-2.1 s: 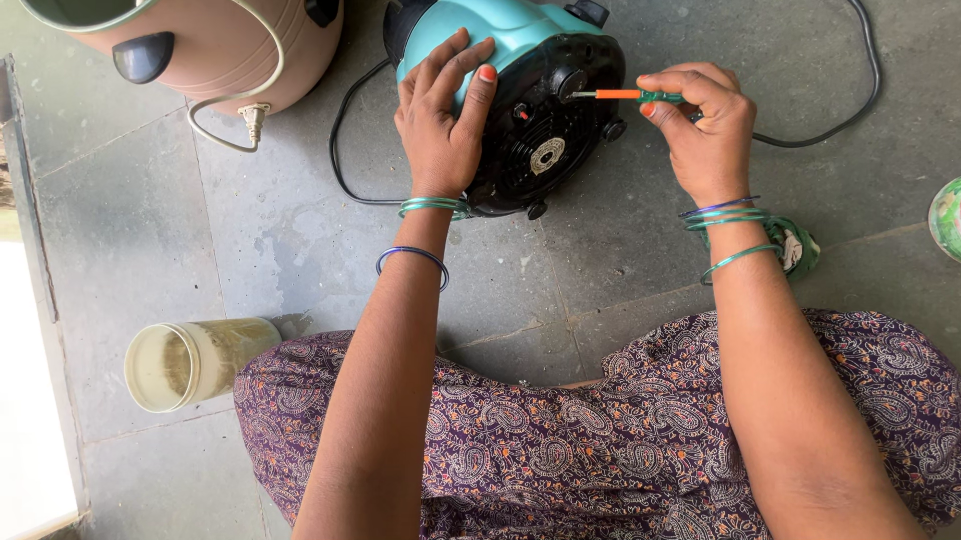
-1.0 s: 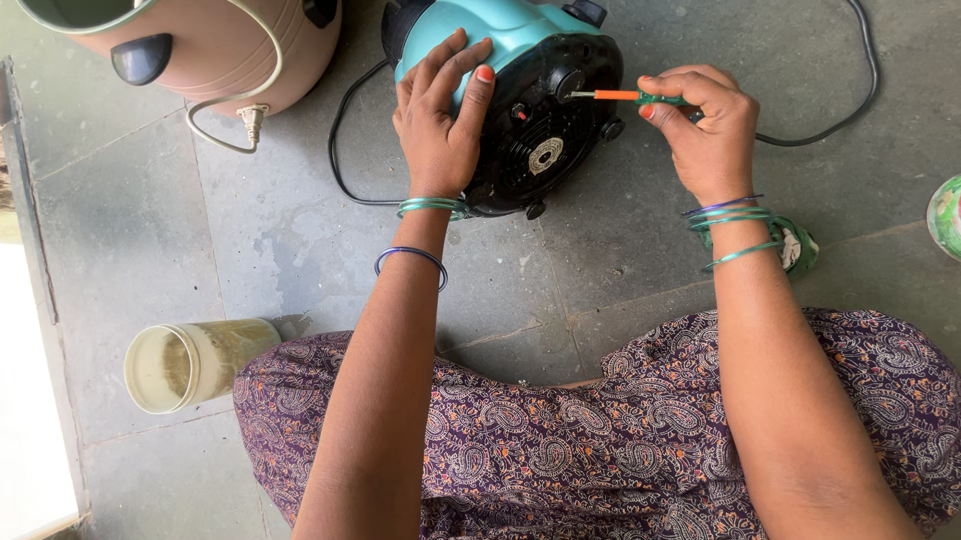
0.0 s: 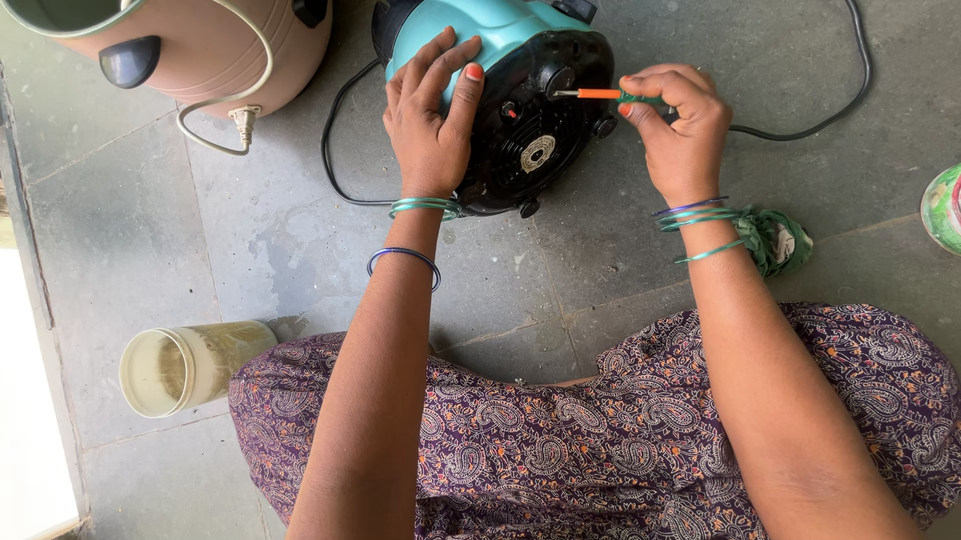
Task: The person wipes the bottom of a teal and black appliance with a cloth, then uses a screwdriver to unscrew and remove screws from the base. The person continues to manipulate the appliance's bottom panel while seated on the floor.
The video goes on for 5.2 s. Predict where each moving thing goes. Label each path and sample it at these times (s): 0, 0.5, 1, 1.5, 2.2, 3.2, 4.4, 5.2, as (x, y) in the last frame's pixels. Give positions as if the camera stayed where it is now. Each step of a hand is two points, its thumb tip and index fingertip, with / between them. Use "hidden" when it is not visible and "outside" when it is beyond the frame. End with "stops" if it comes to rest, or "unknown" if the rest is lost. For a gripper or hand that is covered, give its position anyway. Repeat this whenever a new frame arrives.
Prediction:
orange and green screwdriver: (611, 94) (585, 109) (680, 76) (601, 142) (586, 145) (575, 139) (570, 145) (583, 123)
right hand: (625, 105)/(627, 88) (604, 122)/(601, 99) (682, 95)/(691, 71) (616, 165)/(610, 132) (589, 163)/(590, 150) (577, 157)/(566, 151) (577, 149)/(555, 151) (579, 138)/(572, 134)

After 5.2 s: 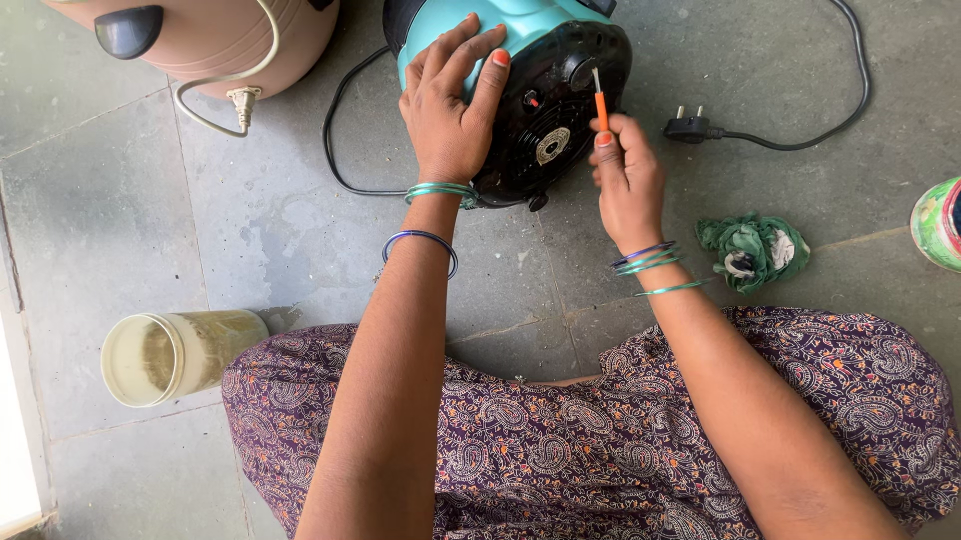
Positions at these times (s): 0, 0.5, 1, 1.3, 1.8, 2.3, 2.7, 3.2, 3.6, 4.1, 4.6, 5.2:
orange and green screwdriver: (602, 118) (607, 115) (615, 112) (613, 112) (614, 117) (646, 100) (634, 106) (545, 191) (542, 187) (543, 179) (540, 174) (536, 177)
right hand: (599, 133)/(590, 129) (608, 127)/(606, 117) (615, 123)/(619, 109) (608, 130)/(621, 108) (616, 132)/(624, 121) (643, 109)/(648, 105) (634, 109)/(638, 109) (551, 193)/(548, 191) (548, 190)/(545, 180) (550, 188)/(544, 173) (551, 181)/(541, 164) (542, 186)/(539, 173)

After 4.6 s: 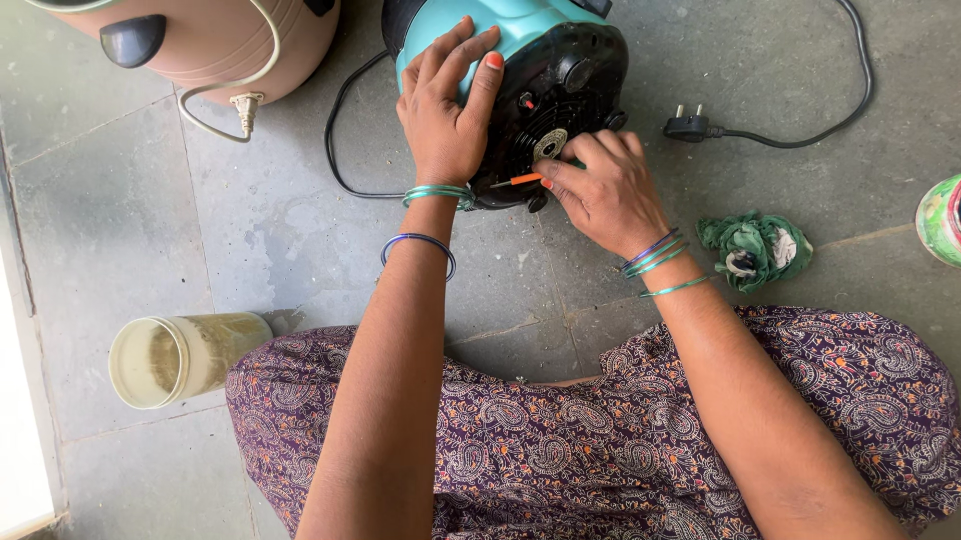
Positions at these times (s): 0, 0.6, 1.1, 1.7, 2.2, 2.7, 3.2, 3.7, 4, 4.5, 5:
orange and green screwdriver: (536, 177) (532, 180) (539, 174) (535, 177) (520, 185) (527, 177) (577, 143) stops
left hand: (498, 65)/(495, 38) (500, 64)/(497, 37) (500, 64)/(495, 37) (499, 64)/(496, 39) (499, 65)/(494, 40) (499, 65)/(494, 40) (500, 183)/(465, 135) (488, 187)/(472, 177) (493, 178)/(470, 181) (454, 167)/(447, 178) (459, 203)/(442, 189)
right hand: (547, 185)/(537, 167) (538, 190)/(535, 176) (548, 175)/(549, 163) (543, 184)/(538, 165) (528, 191)/(521, 172) (533, 186)/(530, 166) (579, 150)/(578, 133) stops

